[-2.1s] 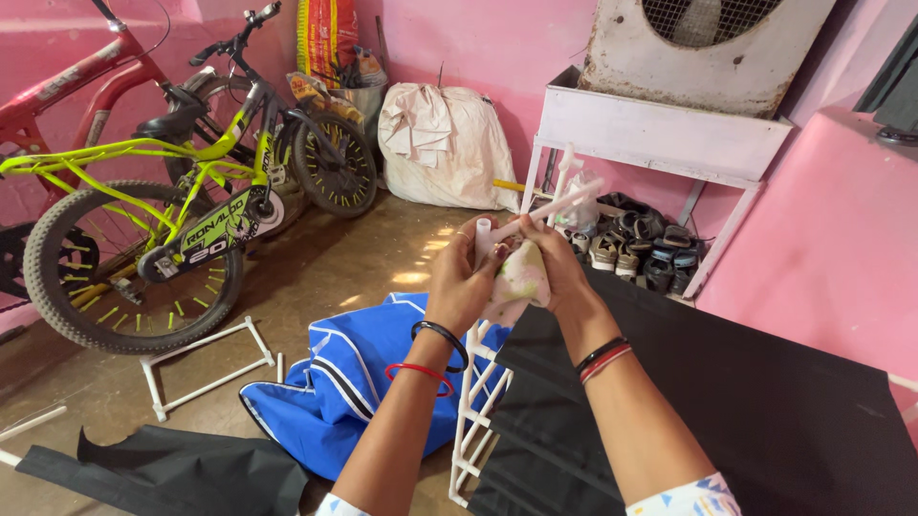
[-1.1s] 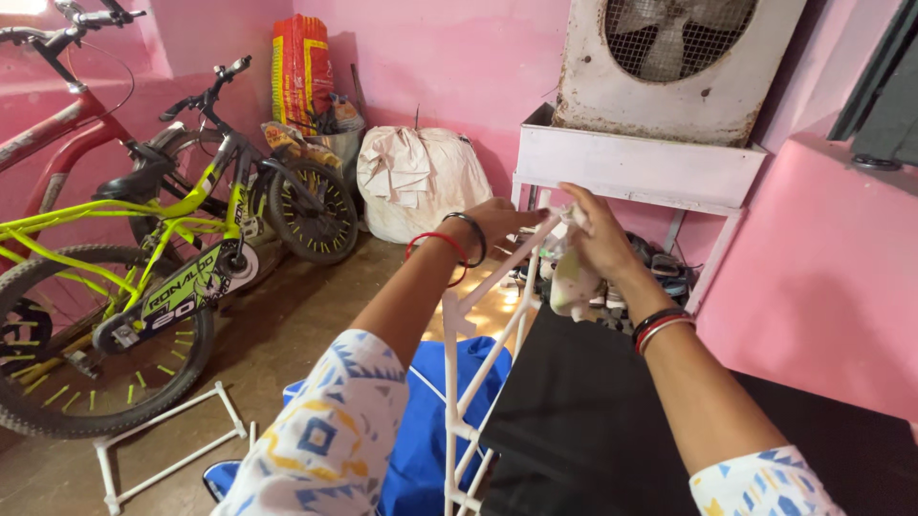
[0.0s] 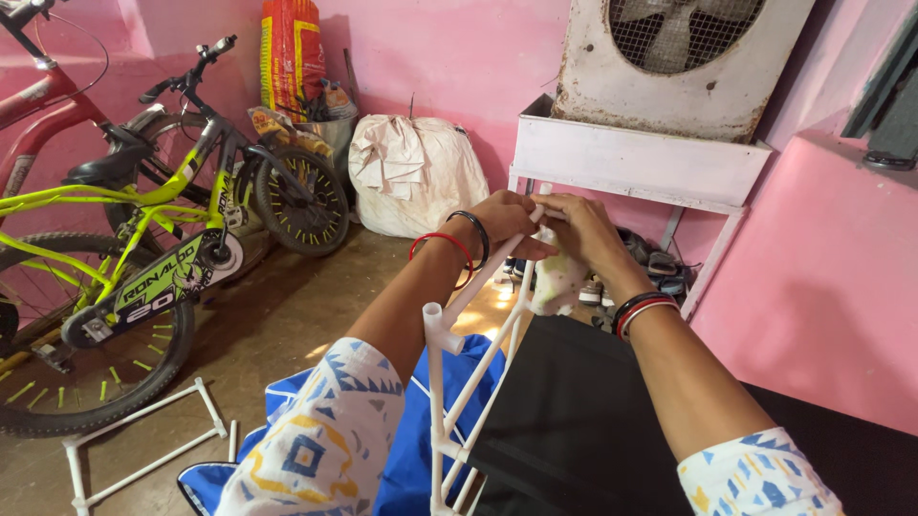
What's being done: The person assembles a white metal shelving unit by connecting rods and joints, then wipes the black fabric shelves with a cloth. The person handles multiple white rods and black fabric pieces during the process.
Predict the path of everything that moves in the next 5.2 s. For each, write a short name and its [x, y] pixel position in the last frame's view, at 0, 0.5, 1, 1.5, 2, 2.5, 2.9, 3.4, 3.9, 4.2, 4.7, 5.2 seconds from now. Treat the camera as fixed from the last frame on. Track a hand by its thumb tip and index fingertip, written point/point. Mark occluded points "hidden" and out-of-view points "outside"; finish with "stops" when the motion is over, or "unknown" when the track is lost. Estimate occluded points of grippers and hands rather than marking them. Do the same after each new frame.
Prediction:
white cloth with green stars: [556, 280] [550, 281] [545, 274] [534, 274] [536, 284] [444, 403] outside outside outside outside outside outside
white rod: [488, 269] [479, 278] [491, 254] [498, 253] [508, 253] [461, 333] stops
left hand: [534, 230]/[544, 225] [525, 233]/[540, 224] [467, 213]/[495, 222] [452, 258]/[471, 314] [466, 263]/[485, 287] [404, 419]/[412, 400] outside outside outside outside outside outside
right hand: [544, 221]/[527, 197] [539, 222]/[525, 201] [536, 214]/[531, 190] [531, 204]/[528, 198] [534, 207]/[531, 194] [484, 298]/[464, 323] outside outside outside outside outside outside

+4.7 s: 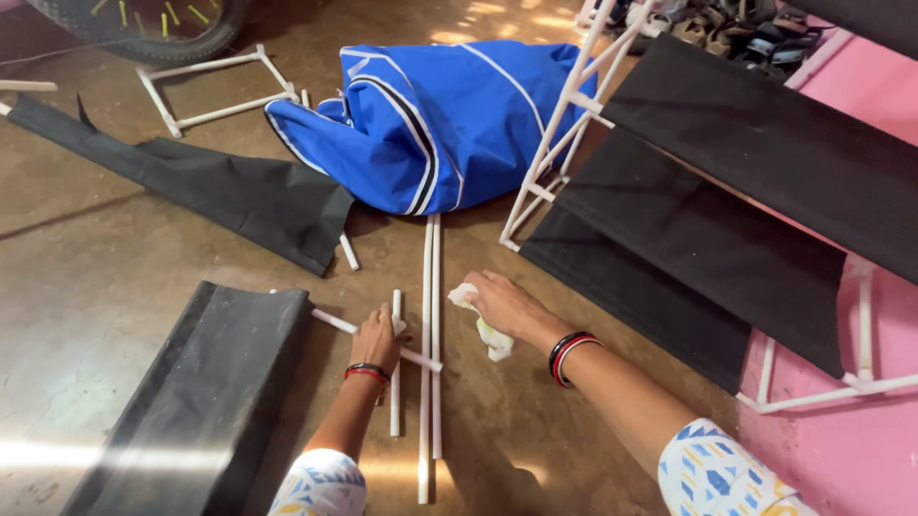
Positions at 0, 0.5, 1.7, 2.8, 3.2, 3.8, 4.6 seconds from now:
white cloth with green stars: [488, 330] [502, 327] [538, 343] [631, 150] [675, 241] [678, 320] [780, 151]
white rod: [376, 340] [355, 311] [361, 325] [707, 151] [745, 278] [794, 76] [741, 110]
white plastic connector: [399, 327] [384, 337] [400, 379] [400, 379] [400, 379] [400, 379] hidden
left hand: [407, 335]/[392, 306] [402, 398]/[407, 364] [343, 360]/[336, 354] [616, 208]/[591, 194] [652, 295]/[649, 301] [679, 110]/[662, 121] [614, 92]/[595, 73]
right hand: [469, 295]/[468, 287] [483, 291]/[483, 280] [511, 312]/[509, 296] [618, 150]/[600, 173] [753, 168]/[738, 191] [669, 189]/[666, 165] [746, 163]/[818, 124]

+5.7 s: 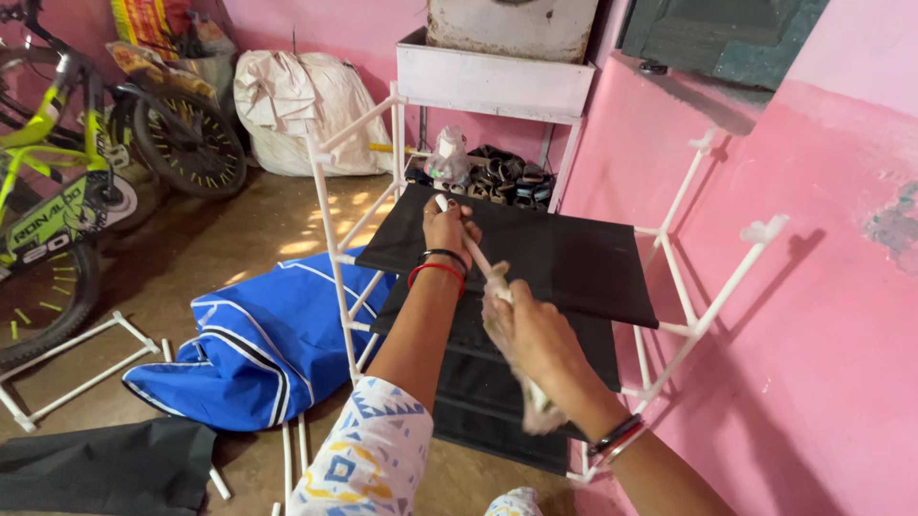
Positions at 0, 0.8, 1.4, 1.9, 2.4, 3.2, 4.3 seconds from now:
white cloth with green stars: [528, 380] [519, 328] [505, 292] [552, 284] [522, 234] [572, 217] [509, 251]
white rod: [478, 258] [562, 371] [493, 251] [453, 236] [536, 229] [517, 255] [588, 264]
left hand: [455, 205]/[454, 197] [503, 243]/[506, 237] [490, 249]/[484, 258] [366, 216]/[375, 218] [462, 268]/[467, 273] [459, 272]/[463, 288] [508, 286]/[501, 288]
right hand: [499, 301]/[515, 304] [509, 277]/[511, 263] [494, 264]/[506, 254] [539, 264]/[544, 247] [541, 224]/[524, 226] [603, 196]/[584, 196] [537, 260]/[522, 252]

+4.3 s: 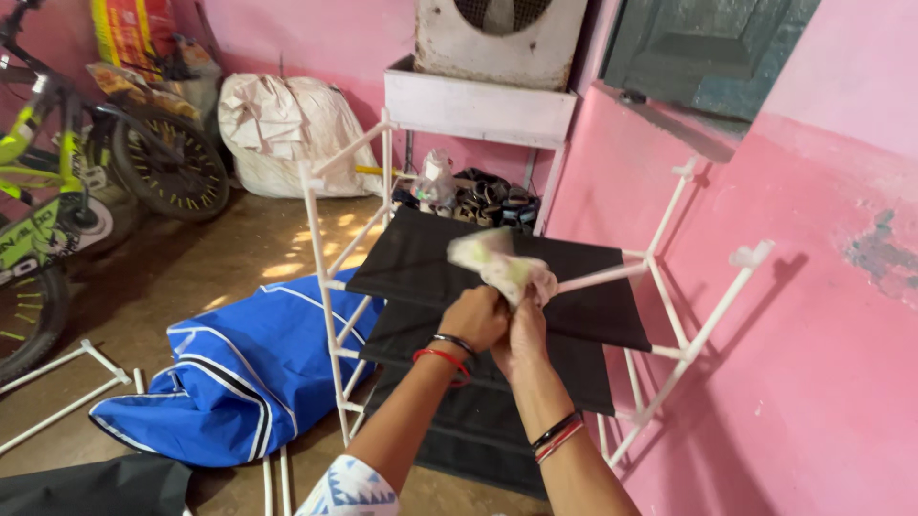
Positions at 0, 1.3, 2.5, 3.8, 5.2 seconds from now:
white cloth with green stars: [502, 268] [774, 358] [751, 349] [757, 349] [761, 363]
white rod: [581, 281] [736, 167] [755, 190] [756, 196] [770, 191]
left hand: [502, 303]/[494, 305] [779, 223]/[780, 229] [785, 236]/[790, 241] [789, 234]/[786, 246] [777, 214]/[794, 233]
right hand: [530, 277]/[515, 269] [783, 264]/[826, 224] [773, 265]/[815, 226] [771, 267]/[804, 233] [779, 270]/[789, 238]

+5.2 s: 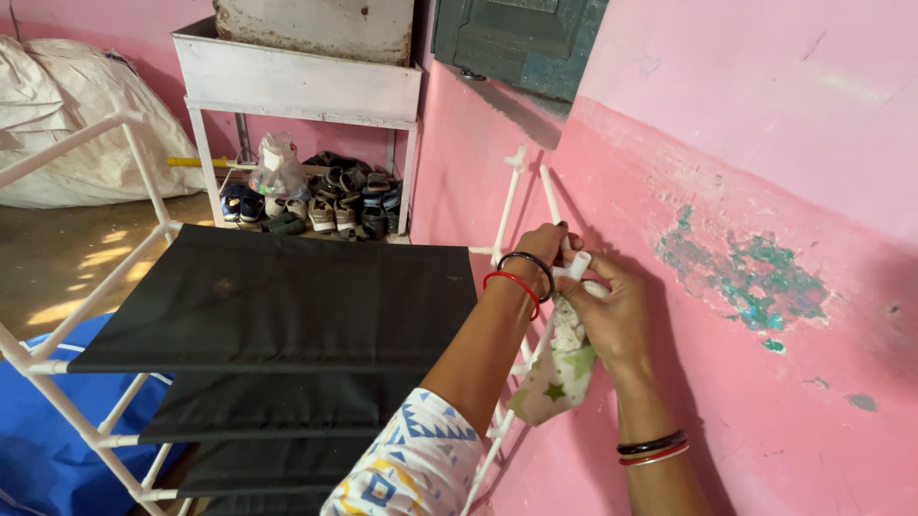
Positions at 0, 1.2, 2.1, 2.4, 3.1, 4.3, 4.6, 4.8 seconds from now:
white cloth with green stars: [556, 373] [597, 338] [614, 353] [617, 358] [595, 343] [553, 297] [537, 279] [390, 329]
white rod: [552, 205] [569, 238] [574, 245] [579, 248] [578, 243] [567, 230] [520, 228] [520, 228]
left hand: [561, 224]/[576, 240] [518, 176]/[554, 182] [539, 175]/[555, 174] [541, 189]/[525, 188] [542, 186]/[538, 177] [556, 197]/[503, 170] [489, 232]/[476, 216] [394, 296]/[412, 294]
right hand: [558, 282]/[562, 252] [560, 241]/[556, 223] [571, 247]/[563, 229] [572, 246]/[568, 228] [572, 241]/[569, 224] [614, 259]/[609, 279] [548, 298]/[554, 264] [395, 328]/[419, 299]

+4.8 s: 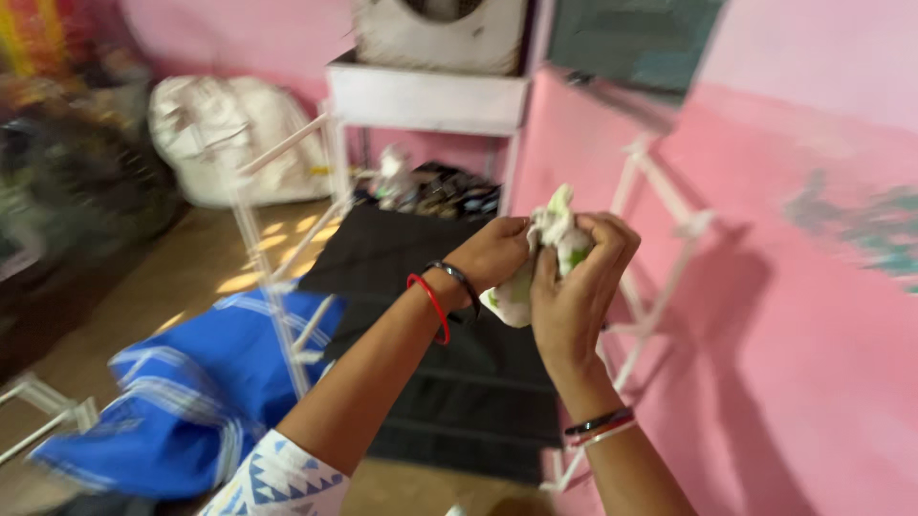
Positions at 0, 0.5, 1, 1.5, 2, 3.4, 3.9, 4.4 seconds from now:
white cloth with green stars: [538, 258] [306, 467] outside outside outside outside outside outside
left hand: [538, 235]/[552, 237] [282, 414]/[303, 407] outside outside outside outside outside outside
right hand: [550, 249]/[579, 220] [272, 391]/[281, 369] outside outside outside outside outside outside

